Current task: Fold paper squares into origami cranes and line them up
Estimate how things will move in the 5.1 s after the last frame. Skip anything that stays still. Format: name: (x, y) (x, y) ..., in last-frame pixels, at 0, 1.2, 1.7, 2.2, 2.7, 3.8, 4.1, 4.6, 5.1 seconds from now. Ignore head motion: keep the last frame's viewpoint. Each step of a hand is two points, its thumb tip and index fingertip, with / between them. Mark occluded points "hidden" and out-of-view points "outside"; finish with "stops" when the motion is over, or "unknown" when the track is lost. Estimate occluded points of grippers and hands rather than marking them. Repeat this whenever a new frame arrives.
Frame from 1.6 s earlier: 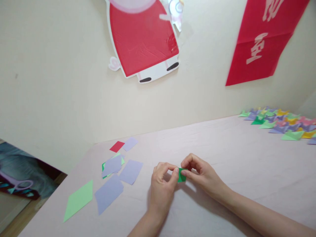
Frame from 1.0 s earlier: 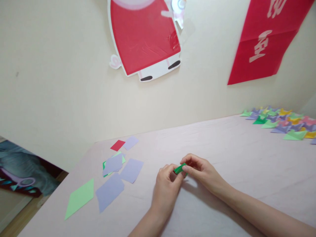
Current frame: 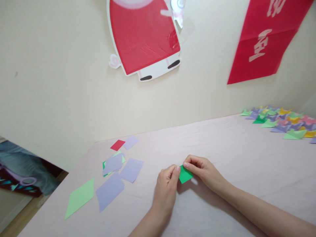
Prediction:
left hand: (179, 165)/(178, 182) (180, 189)/(189, 180) (179, 193)/(185, 188) (179, 193)/(184, 188) (180, 193)/(186, 185) (180, 191)/(186, 184) (182, 191)/(187, 182) (185, 195)/(188, 182) (182, 195)/(187, 183)
right hand: (183, 163)/(188, 172) (188, 172)/(181, 169) (192, 180)/(190, 185) (184, 173)/(189, 178) (187, 174)/(188, 177) (187, 173)/(190, 176) (187, 173)/(191, 178) (187, 173)/(191, 178) (194, 174)/(191, 174)

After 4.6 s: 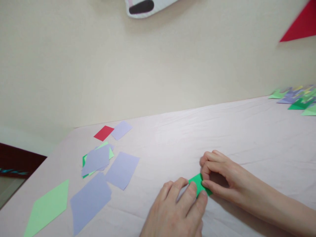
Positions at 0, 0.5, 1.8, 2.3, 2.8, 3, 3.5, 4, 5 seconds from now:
dark green folded origami paper: (199, 186) (201, 184) (201, 186) (196, 185) (194, 193) stops
left hand: (201, 212)/(205, 193) (195, 210)/(203, 193) (195, 208)/(201, 203) (197, 218)/(205, 202) (190, 205)/(199, 197) (189, 205)/(197, 197) (188, 194)/(194, 201) (186, 193)/(193, 201) (183, 191)/(191, 199)
right hand: (202, 178)/(209, 187) (213, 181)/(210, 181) (209, 177)/(202, 174) (212, 176)/(206, 182) (204, 189)/(194, 190) (203, 189)/(198, 197) (215, 204)/(198, 204) (218, 207)/(197, 204) (216, 204)/(197, 204)

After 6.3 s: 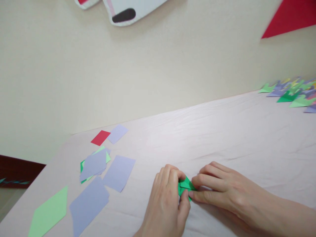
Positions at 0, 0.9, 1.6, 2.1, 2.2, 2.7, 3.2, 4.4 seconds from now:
dark green folded origami paper: (186, 188) (185, 190) (185, 191) (184, 192) (185, 192) (184, 191) (195, 189) (194, 202)
left hand: (180, 192)/(187, 185) (177, 194)/(187, 185) (174, 194)/(187, 185) (178, 189)/(186, 184) (178, 190)/(187, 183) (179, 188)/(185, 181) (182, 191)/(186, 196) (193, 229)/(197, 219)
right hand: (204, 200)/(183, 199) (204, 205)/(198, 208) (206, 202)/(194, 208) (203, 203)/(192, 207) (204, 203)/(191, 207) (202, 204)/(190, 204) (199, 194)/(197, 193) (197, 202)/(204, 204)

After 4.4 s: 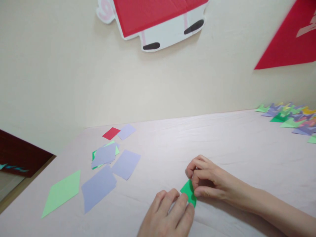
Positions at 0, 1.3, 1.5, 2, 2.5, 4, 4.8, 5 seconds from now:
dark green folded origami paper: (189, 192) (189, 193) (190, 192) (190, 192) (192, 192) (190, 202) (185, 197) (186, 198)
left hand: (187, 211)/(190, 206) (189, 211)/(194, 209) (186, 211)/(193, 210) (189, 208)/(194, 206) (193, 216)/(196, 207) (187, 215)/(190, 209) (179, 199)/(183, 208) (177, 196)/(182, 203)
right hand: (191, 192)/(198, 195) (190, 181)/(191, 185) (194, 182)/(192, 185) (204, 192)/(189, 181) (202, 185)/(193, 182) (201, 204)/(195, 205) (194, 198)/(195, 205) (194, 197)/(193, 203)

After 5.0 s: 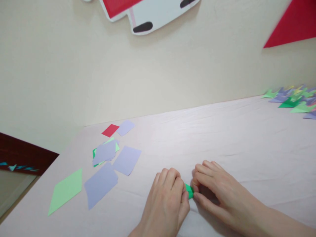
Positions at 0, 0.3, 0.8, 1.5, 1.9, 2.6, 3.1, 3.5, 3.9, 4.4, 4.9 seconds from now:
dark green folded origami paper: (189, 191) (188, 190) (189, 191) (189, 192) (190, 192) (190, 192) (190, 193) (188, 196) (186, 190) (189, 178) (190, 178)
left hand: (179, 190)/(184, 196) (182, 192)/(185, 197) (179, 190)/(185, 194) (179, 193)/(186, 192) (178, 193)/(186, 191) (182, 194)/(188, 190) (179, 203)/(190, 193) (176, 203)/(188, 191) (179, 194)/(189, 190) (187, 171)/(185, 181) (186, 170)/(187, 173)
right hand: (197, 190)/(196, 196) (196, 189)/(196, 197) (197, 189)/(197, 197) (202, 190)/(194, 193) (196, 193)/(194, 193) (195, 192)/(193, 194) (208, 192)/(191, 191) (207, 200)/(192, 196) (194, 190)/(191, 193) (194, 177)/(201, 188) (195, 177)/(202, 188)

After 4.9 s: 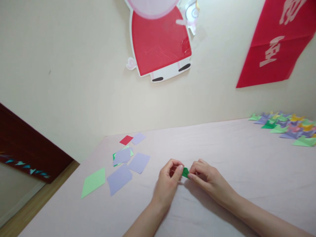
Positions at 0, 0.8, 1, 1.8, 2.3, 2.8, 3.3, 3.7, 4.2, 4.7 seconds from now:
left hand: (182, 166)/(183, 169) (184, 177)/(187, 176) (181, 178)/(184, 176) (184, 175)/(184, 178) (181, 175)/(187, 176) (179, 182)/(187, 177) (183, 174)/(186, 176) (185, 171)/(185, 174) (183, 168)/(186, 173) (184, 168)/(185, 170)
right hand: (189, 172)/(194, 181) (190, 174)/(190, 178) (190, 173)/(190, 178) (195, 174)/(193, 175) (193, 173)/(189, 173) (191, 172)/(191, 179) (194, 169)/(189, 175) (189, 168)/(191, 173) (189, 171)/(188, 171) (186, 170)/(188, 170)

